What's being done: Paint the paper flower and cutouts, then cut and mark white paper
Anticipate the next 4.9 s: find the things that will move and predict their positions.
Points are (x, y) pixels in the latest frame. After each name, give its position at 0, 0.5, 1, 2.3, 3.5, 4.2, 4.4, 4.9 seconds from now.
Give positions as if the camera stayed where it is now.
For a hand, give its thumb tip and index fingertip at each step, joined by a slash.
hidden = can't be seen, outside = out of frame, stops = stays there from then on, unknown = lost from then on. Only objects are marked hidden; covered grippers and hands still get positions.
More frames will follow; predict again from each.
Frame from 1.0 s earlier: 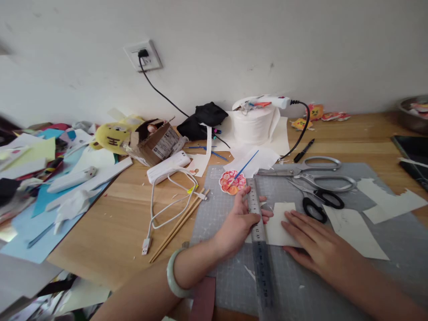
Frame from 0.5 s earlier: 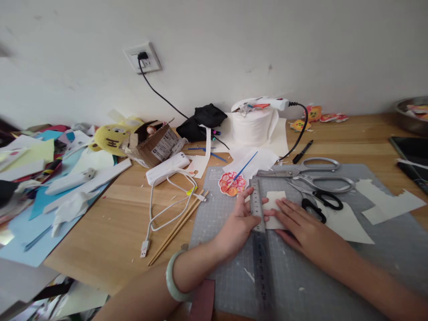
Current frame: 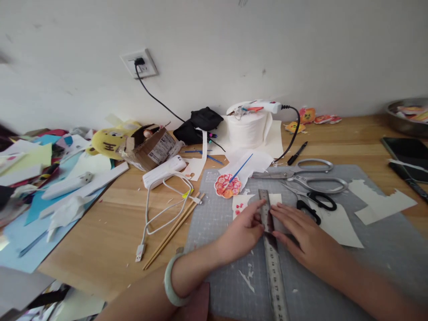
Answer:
black pen: (298, 153) (298, 153) (298, 153) (294, 152) (305, 194) (300, 194) stops
notched white paper sheet: (311, 226) (308, 225) (307, 224) (303, 221) stops
left hand: (265, 229)/(268, 201) (259, 227)/(269, 207) (260, 227)/(269, 206) (266, 229)/(279, 216) (265, 227)/(273, 217) (259, 229)/(268, 207) (258, 231)/(268, 206) (259, 232)/(273, 208)
right hand: (276, 232)/(268, 212) (272, 234)/(269, 209) (273, 232)/(269, 209) (293, 149)/(299, 152) (279, 193)/(280, 196) (276, 193)/(277, 195) stops

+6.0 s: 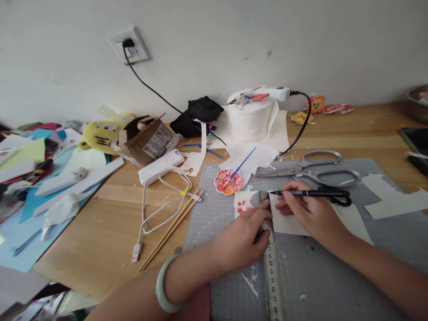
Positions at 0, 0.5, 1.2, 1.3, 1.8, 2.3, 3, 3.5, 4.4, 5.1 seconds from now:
left hand: (267, 235)/(276, 222) (264, 224)/(273, 215) (268, 231)/(275, 225) (268, 232)/(276, 226) (268, 227)/(276, 224) (270, 228)/(276, 224) (273, 237)/(277, 224) stops

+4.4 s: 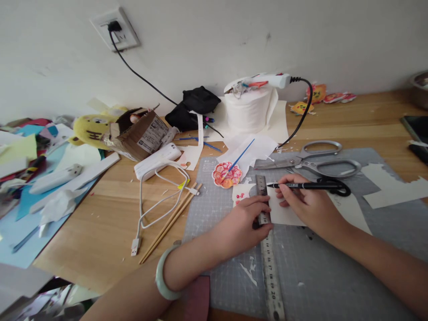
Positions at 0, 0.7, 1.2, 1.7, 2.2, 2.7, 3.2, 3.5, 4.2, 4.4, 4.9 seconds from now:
steel ruler: (267, 240) (268, 241) (268, 241) (268, 240) (267, 240) (268, 240) (267, 240) (265, 240) (260, 231) (259, 229) (260, 239)
black pen: (304, 185) (308, 186) (308, 186) (308, 186) (308, 186) (311, 183) (314, 184) (318, 184) (320, 191) (301, 202) (331, 197)
black-handled scissors: (327, 186) (327, 186) (327, 186) (327, 186) (327, 186) (327, 186) (327, 186) (327, 186) (327, 186) (327, 186) (332, 175)
left hand: (272, 228)/(274, 214) (271, 228)/(275, 214) (271, 229)/(275, 214) (271, 228)/(275, 215) (271, 228)/(275, 215) (272, 229)/(275, 216) (271, 226)/(276, 216) (269, 225)/(275, 212) (261, 210)/(270, 197) (259, 208)/(267, 194) (266, 217)/(275, 207)
right hand: (278, 186)/(279, 188) (281, 188)/(281, 190) (281, 188)/(280, 190) (280, 188)/(280, 190) (280, 187)/(281, 190) (281, 184)/(283, 189) (282, 182)/(286, 187) (284, 181)/(286, 185) (289, 183)/(284, 181) (289, 195)/(282, 187) (333, 188)/(310, 187)

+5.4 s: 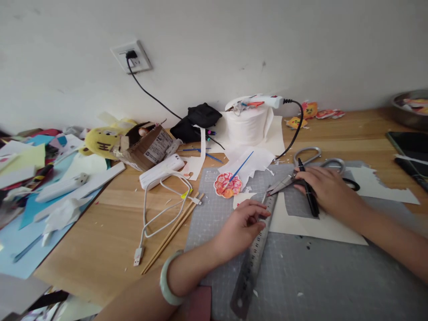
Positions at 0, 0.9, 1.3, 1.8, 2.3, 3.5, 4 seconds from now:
steel ruler: (257, 246) (256, 238) (256, 210) (298, 188) (311, 210) stops
black pen: (308, 188) (304, 171) (279, 232) (332, 224) (353, 234) (351, 230) (342, 229)
large silver scissors: (296, 176) (292, 164) stops
black-handled scissors: (334, 182) (334, 175) (324, 179) stops
jagged white paper scrap: (378, 187) (373, 181) (369, 181) stops
left hand: (264, 225)/(272, 219) (261, 222)/(270, 216) (247, 205)/(252, 188) (275, 238)/(291, 222) (280, 247)/(286, 236) (272, 231)/(274, 218) (274, 234)/(274, 224)
right hand: (298, 185)/(293, 180) (293, 167)/(292, 165) (261, 222)/(260, 217) (294, 204)/(300, 201) (337, 218)/(326, 224) (350, 232)/(326, 225) (338, 219)/(322, 223)

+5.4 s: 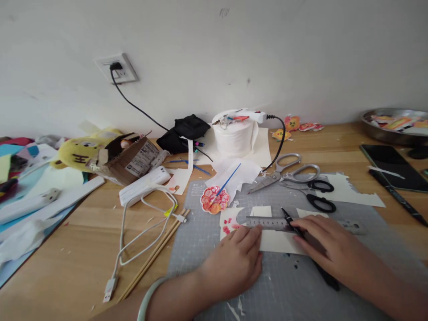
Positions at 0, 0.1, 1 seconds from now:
right hand: (297, 239)/(291, 227) (295, 235)/(290, 224) (312, 224)/(296, 220)

